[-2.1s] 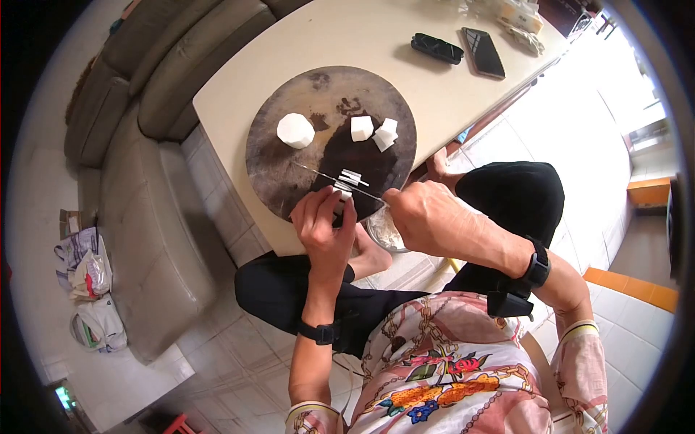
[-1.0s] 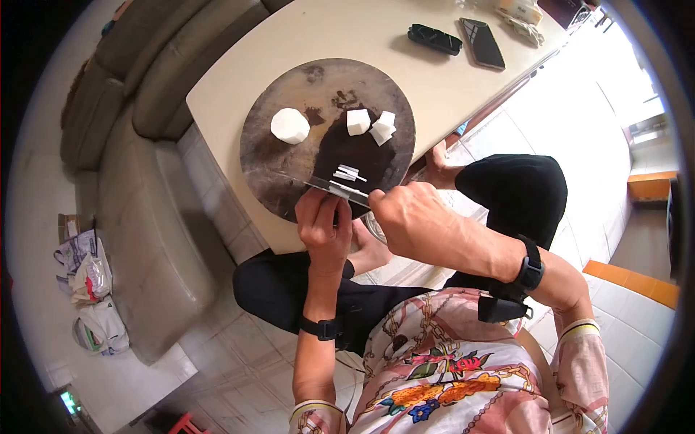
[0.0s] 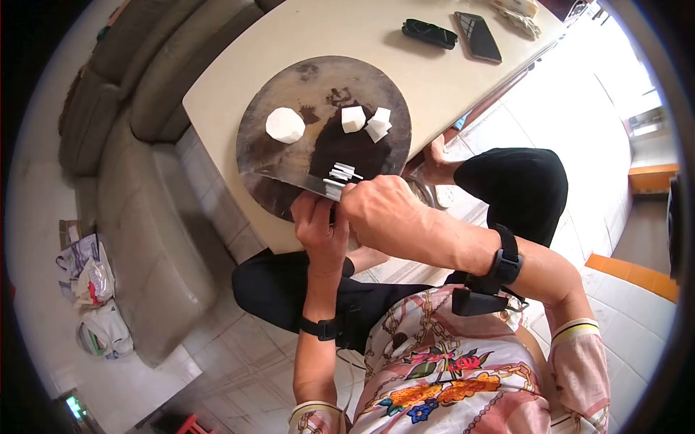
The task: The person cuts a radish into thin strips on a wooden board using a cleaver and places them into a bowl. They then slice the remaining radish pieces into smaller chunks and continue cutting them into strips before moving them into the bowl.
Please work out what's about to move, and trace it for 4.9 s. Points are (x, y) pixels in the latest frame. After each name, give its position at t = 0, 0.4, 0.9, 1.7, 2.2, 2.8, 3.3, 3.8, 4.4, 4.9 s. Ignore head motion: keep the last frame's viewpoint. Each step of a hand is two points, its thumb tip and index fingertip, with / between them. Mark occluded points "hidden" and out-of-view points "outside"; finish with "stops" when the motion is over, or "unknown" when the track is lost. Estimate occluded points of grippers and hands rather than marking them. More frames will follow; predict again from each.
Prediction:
steel cleaver: (306, 182) (327, 191) (329, 189) (332, 190) (320, 172) (328, 187) (320, 161) (322, 170) (327, 181) (311, 177)
stack of radish slices: hidden hidden hidden hidden (334, 190) (334, 188) (334, 187) (327, 205) (332, 200) (332, 201)
right hand: (361, 218)/(363, 207) (390, 229)/(389, 218) (386, 226)/(388, 215) (390, 220)/(391, 210) (383, 209)/(388, 199) (391, 213)/(391, 206) (381, 196)/(384, 190) (383, 201)/(388, 196) (387, 208)/(390, 202) (367, 205)/(369, 199)

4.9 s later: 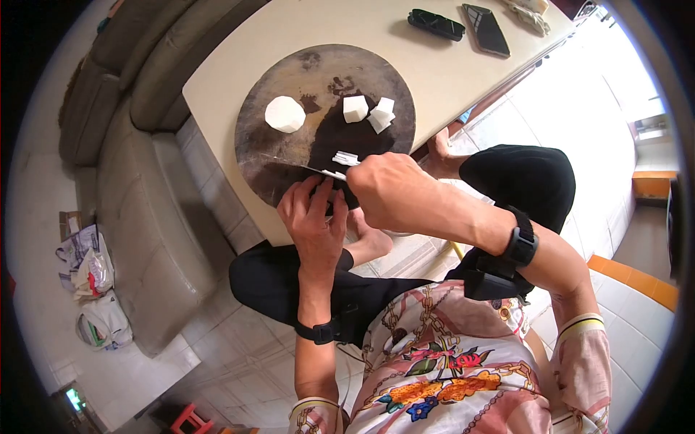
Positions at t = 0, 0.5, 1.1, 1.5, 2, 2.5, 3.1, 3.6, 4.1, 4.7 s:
steel cleaver: (311, 168) (317, 172) (314, 183) (319, 189) (315, 189) (313, 188) (309, 187) (314, 191) (318, 190) (298, 181)
right hand: (368, 198)/(369, 192) (378, 202)/(382, 196) (372, 215)/(375, 205) (382, 225)/(382, 218) (379, 225)/(380, 215) (378, 220)/(377, 210) (376, 223)/(373, 212) (378, 227)/(377, 218) (382, 223)/(381, 213) (348, 212)/(352, 205)

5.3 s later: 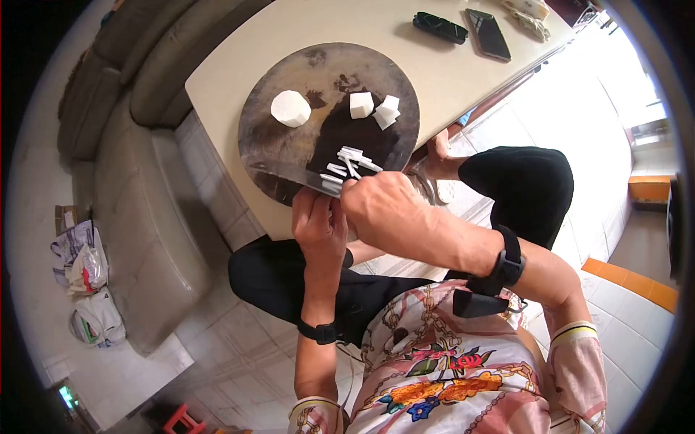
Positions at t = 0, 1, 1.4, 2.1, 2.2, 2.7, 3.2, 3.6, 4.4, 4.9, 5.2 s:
steel cleaver: (305, 178) (325, 178) (322, 166) (331, 175) (324, 170) (327, 158) (335, 184) (329, 195) (317, 193) (320, 198) (307, 187)
stack of radish slices: hidden (330, 185) (329, 184) (331, 185) (331, 184) (324, 199) (332, 189) hidden hidden hidden hidden
left hand: (335, 196)/(333, 189) (335, 195)/(332, 187) (335, 194)/(332, 188) (333, 194)/(332, 186) (333, 193)/(332, 185) (326, 211)/(316, 198) (337, 201)/(333, 191) (339, 203)/(333, 191) (336, 206)/(332, 193) (341, 210)/(334, 199) (340, 215)/(335, 204)
right hand: (362, 211)/(365, 205) (383, 210)/(389, 205) (376, 201)/(382, 194) (394, 199)/(398, 195) (385, 198)/(390, 194) (386, 196)/(395, 193) (398, 211)/(401, 205) (400, 226)/(392, 208) (381, 227)/(379, 216) (389, 230)/(384, 216) (370, 223)/(366, 211)

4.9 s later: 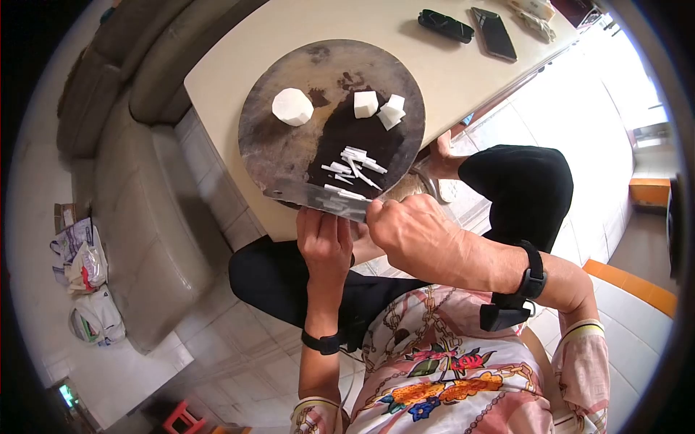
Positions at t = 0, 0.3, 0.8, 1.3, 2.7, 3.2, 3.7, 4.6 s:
steel cleaver: (324, 200) (310, 189) (309, 189) (310, 199) (370, 151) (400, 140) (388, 199) (369, 204)
pile of thin radish strips: (352, 168) (352, 168) (352, 168) (352, 168) (352, 168) (352, 168) (347, 193) (361, 210)
left hand: (344, 211)/(337, 200) (343, 216)/(338, 205) (342, 217)/(338, 204) (343, 218)/(341, 206) (329, 173)/(342, 157) (337, 220)/(341, 213) (342, 209)/(352, 206) (331, 214)/(344, 201)
right hand: (393, 233)/(388, 219) (374, 226)/(370, 214) (372, 225)/(371, 214) (376, 231)/(372, 218) (410, 194)/(424, 212) (456, 175)/(460, 168) (476, 202)/(469, 198) (433, 186)/(422, 185)

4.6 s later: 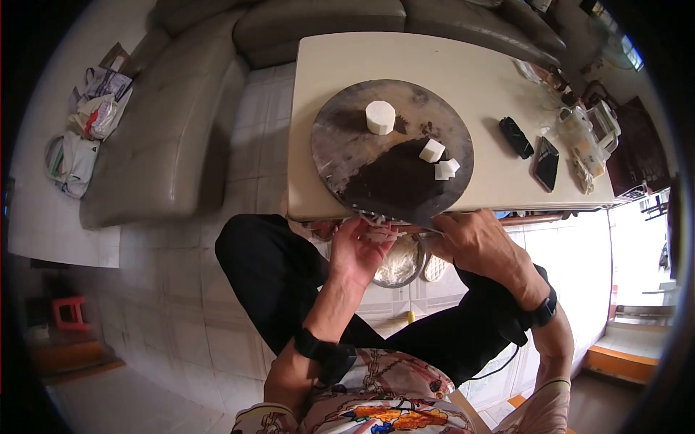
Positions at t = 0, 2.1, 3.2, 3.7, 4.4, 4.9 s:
steel cleaver: (397, 220) (481, 204) (492, 199) (506, 211) (509, 196) (507, 199)
left hand: (355, 214)/(370, 211) (384, 258)/(382, 243) (376, 250)/(373, 237) (440, 196)/(440, 182) (437, 154)/(449, 149) (428, 192)/(430, 185)
right hand: (452, 234)/(446, 228) (493, 254)/(491, 249) (498, 248)/(497, 252) (509, 244)/(508, 248) stops

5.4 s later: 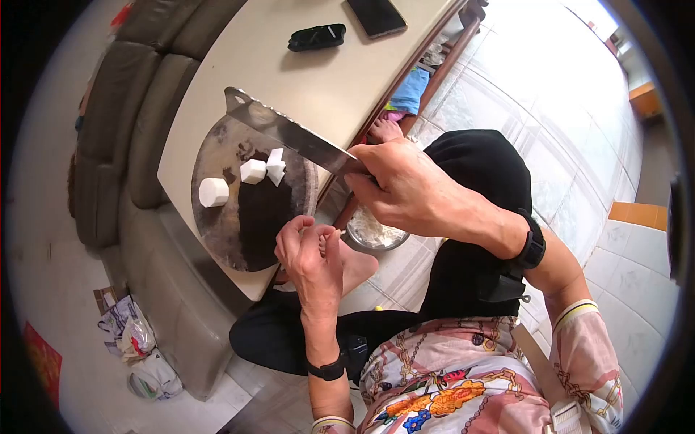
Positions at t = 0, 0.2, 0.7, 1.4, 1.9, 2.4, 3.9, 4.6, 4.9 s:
steel cleaver: (299, 140) (298, 139) (304, 136) (292, 151) (270, 177) (246, 191) (250, 185) (247, 182) (248, 179)
white radish slice: (275, 175) (275, 175) (271, 192) (266, 217) (258, 218) (265, 241) stops
white radish slice: hidden hidden hidden (275, 202) (275, 202) (275, 202) (275, 202) (268, 229) (259, 224)
left hand: (329, 234)/(325, 231) (326, 232)/(323, 226) (291, 167)/(269, 150) (268, 229)/(258, 210) (264, 228)/(255, 220) (267, 243)/(262, 230) (267, 224)/(248, 216) (266, 230)/(253, 219) (251, 223)/(242, 217)
right hand: (360, 181)/(372, 181) (360, 181)/(372, 181) (355, 176)/(365, 176) (343, 185)/(362, 187) (321, 207)/(339, 211) (303, 224)/(316, 223) (309, 220)/(312, 215) (310, 217)/(310, 211) (311, 216)/(312, 209)

